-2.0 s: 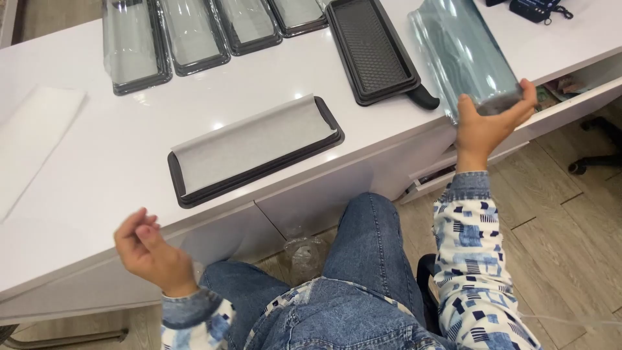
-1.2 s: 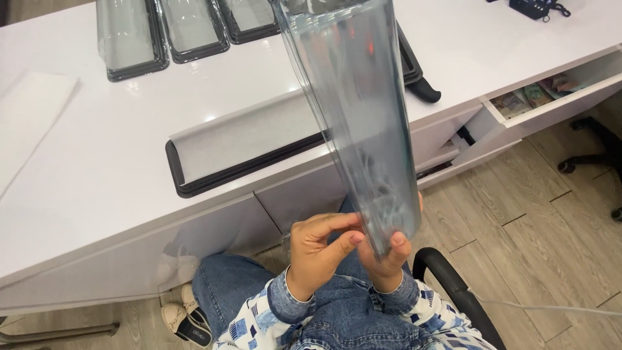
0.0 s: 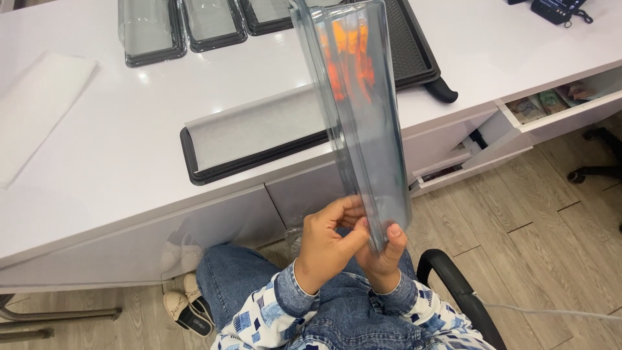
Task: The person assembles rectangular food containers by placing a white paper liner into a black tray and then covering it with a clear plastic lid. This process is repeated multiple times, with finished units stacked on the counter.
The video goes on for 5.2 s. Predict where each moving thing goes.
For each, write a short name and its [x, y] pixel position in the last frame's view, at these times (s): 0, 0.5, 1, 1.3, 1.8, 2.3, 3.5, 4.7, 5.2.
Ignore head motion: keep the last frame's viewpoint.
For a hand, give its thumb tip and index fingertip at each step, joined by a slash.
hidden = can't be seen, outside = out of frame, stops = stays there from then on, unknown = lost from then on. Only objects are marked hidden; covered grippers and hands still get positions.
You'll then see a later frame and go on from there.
stack of clear plastic lids: [358, 117] [358, 117] [462, 85] [489, 29] [463, 49] stops
clear plastic lid: [335, 122] [332, 120] [317, 124] [184, 106] [298, 191] [300, 194] [267, 112] [272, 125] [270, 122]
left hand: [369, 219]/[370, 200] [360, 219]/[359, 210] [287, 221]/[288, 225] [190, 235]/[211, 227] [224, 219]/[231, 247] [127, 268]/[174, 194] [194, 139]/[175, 117] [230, 174]/[181, 134] [229, 184]/[176, 136]
right hand: [393, 228]/[350, 208] [388, 226]/[401, 193] [453, 181]/[485, 156] [483, 71]/[540, 65] [417, 148]/[398, 95] [415, 135]/[408, 112] [352, 93]/[349, 83] [350, 118]/[350, 100] [347, 120]/[349, 104]

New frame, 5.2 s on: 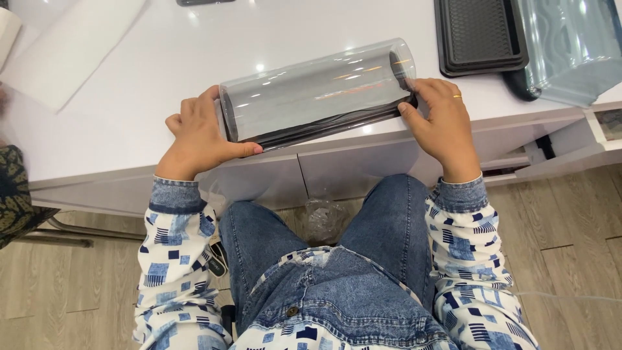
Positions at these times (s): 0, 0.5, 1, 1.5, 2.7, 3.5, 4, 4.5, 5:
clear plastic lid: [317, 93] [315, 107] [313, 151] [309, 173] [312, 199] [312, 225] [318, 223] [326, 209] [327, 216]
black tray with paper liner: [319, 105] [316, 118] [315, 159] [312, 182] [312, 197] [311, 211] [318, 221] [326, 209] [327, 214]
left hand: [263, 152]/[217, 92] [257, 172]/[219, 101] [228, 175]/[223, 158] [228, 194]/[218, 186] [221, 202]/[225, 192] [204, 211]/[215, 198] [212, 203]/[218, 195] [213, 196]/[241, 185] [226, 222]/[247, 186]
right hand: [402, 105]/[408, 86] [398, 133]/[410, 105] [415, 150]/[419, 136] [428, 164]/[424, 154] [418, 170]/[407, 165] [426, 193]/[420, 190] [429, 193]/[421, 186] [431, 185]/[423, 177] [455, 196]/[417, 170]

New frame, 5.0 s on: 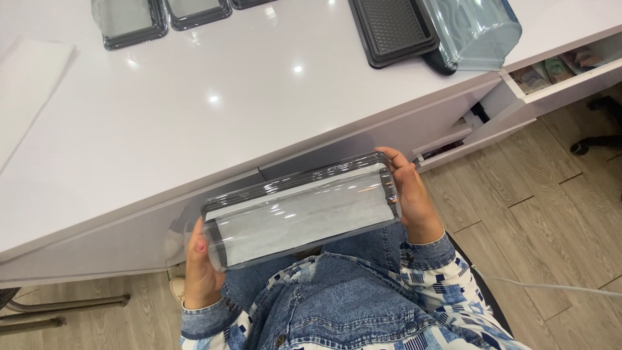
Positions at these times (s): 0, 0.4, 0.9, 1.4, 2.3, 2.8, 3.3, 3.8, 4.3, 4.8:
clear plastic lid: [301, 212] [294, 215] [297, 211] [295, 212] [257, 92] [255, 83] [99, 148] [62, 170] outside outside
black tray with paper liner: [301, 211] [294, 213] [297, 210] [295, 210] [262, 105] [260, 94] [112, 160] [76, 179] outside outside
left hand: [202, 243]/[218, 206] [195, 253]/[206, 207] [211, 252]/[200, 210] [209, 252]/[197, 208] [195, 188]/[165, 162] [209, 119]/[171, 61] [131, 218]/[7, 221] [124, 223]/[24, 267] [10, 25]/outside [96, 27]/[85, 52]
right hand: [411, 164]/[375, 151] [392, 206]/[381, 144] [388, 198]/[382, 144] [389, 203]/[381, 145] [354, 38]/[364, 24] [372, 50]/[366, 43] [373, 56]/[364, 49] [372, 56]/[365, 52] [366, 57]/[360, 52] [356, 58]/[351, 54]

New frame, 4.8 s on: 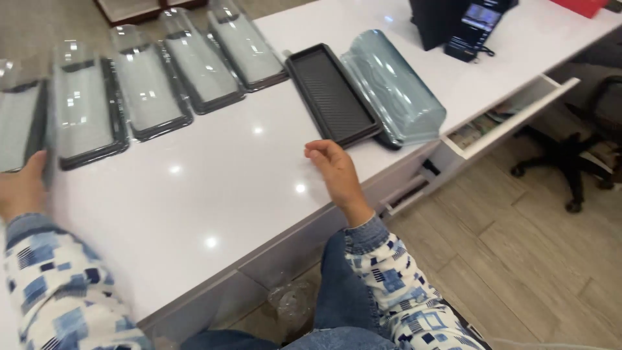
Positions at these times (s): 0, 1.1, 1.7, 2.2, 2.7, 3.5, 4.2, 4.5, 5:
clear plastic lid: [17, 117] outside [22, 148] stops
black tray with paper liner: [19, 128] outside [29, 153] stops
white paper liner sheet: outside outside outside [207, 275] [205, 283] [148, 249] [146, 239] stops
stack of black trays: [332, 95] [332, 95] [332, 95] [332, 95] [338, 95] [334, 134] [317, 225] [315, 230] [315, 231]
left hand: [46, 149]/[32, 173] [21, 161]/outside [61, 240]/[14, 275] [261, 256]/[222, 216] [203, 268]/[212, 258] [200, 248]/[175, 239] outside/[328, 337] outside/[328, 343] outside/[328, 348]
right hand: [312, 152]/[308, 148] [313, 156]/[307, 153] [304, 158]/[299, 156] [307, 157]/[301, 153] [333, 154]/[330, 136] [365, 201]/[366, 182] [338, 347]/[340, 324] outside/[341, 332] outside/[337, 338]

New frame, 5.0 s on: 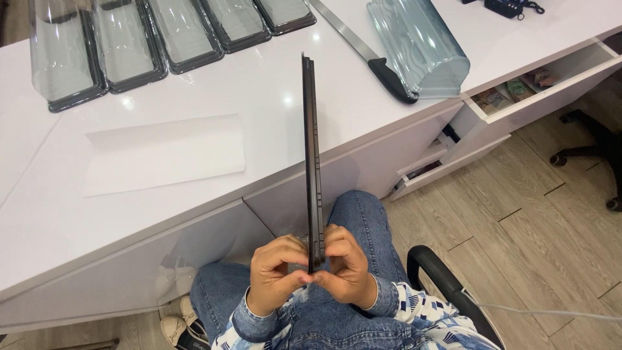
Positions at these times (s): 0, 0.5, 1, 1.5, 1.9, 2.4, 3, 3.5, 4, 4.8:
stack of black trays: [313, 162] [310, 166] [311, 164] [319, 150] [312, 160] [307, 164] [310, 161] [312, 157] [318, 156] [303, 165]
left hand: [313, 277]/[312, 267] [307, 285]/[307, 271] [303, 278]/[306, 269] [300, 255]/[298, 262] [291, 261]/[289, 265] [290, 268]/[286, 271] [304, 264]/[296, 258] [313, 265]/[305, 254] [324, 264]/[315, 257] [298, 306]/[286, 260]
right hand: [313, 277]/[321, 260] [309, 281]/[317, 264] [306, 277]/[314, 262] [308, 269]/[319, 254] [304, 275]/[315, 254] [303, 279]/[313, 255] [311, 273]/[314, 250] [314, 268]/[319, 247] [320, 268]/[330, 243] [311, 281]/[319, 254]

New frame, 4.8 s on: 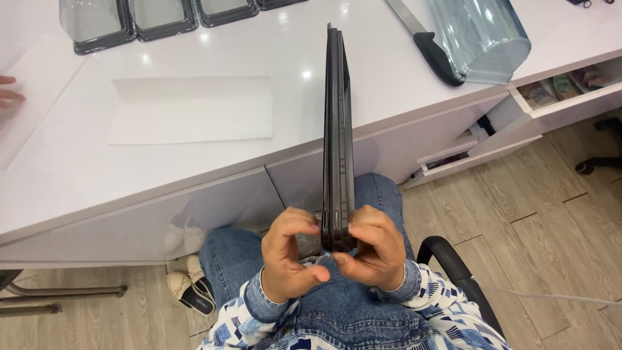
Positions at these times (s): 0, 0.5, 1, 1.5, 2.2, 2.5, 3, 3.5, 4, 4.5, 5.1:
stack of black trays: [339, 136] [339, 133] [350, 132] [362, 138] [358, 137] [364, 137] [383, 129] [403, 124] [517, 92] [474, 57] [389, 42]
black plastic tray: hidden [327, 135] [337, 133] [335, 136] [316, 141] [310, 143] [312, 145] [307, 145] [258, 150] [250, 157] [250, 179]
left hand: [326, 278]/[315, 231] [327, 244]/[314, 226] [335, 233]/[314, 200] [328, 242]/[317, 194] [318, 223]/[322, 213] [309, 222]/[315, 213] [311, 221]/[315, 224] [301, 222]/[298, 237] [234, 228]/[223, 205] [185, 220]/[185, 203] [160, 201]/[167, 181]
right hand: [337, 255]/[349, 230] [339, 253]/[349, 229] [338, 246]/[350, 228] [330, 251]/[347, 233] [343, 248]/[359, 228] [367, 241]/[382, 217] [415, 231]/[426, 188] [454, 216]/[466, 169] [590, 133]/[615, 74] [515, 94]/[531, 53] [392, 100]/[385, 80]

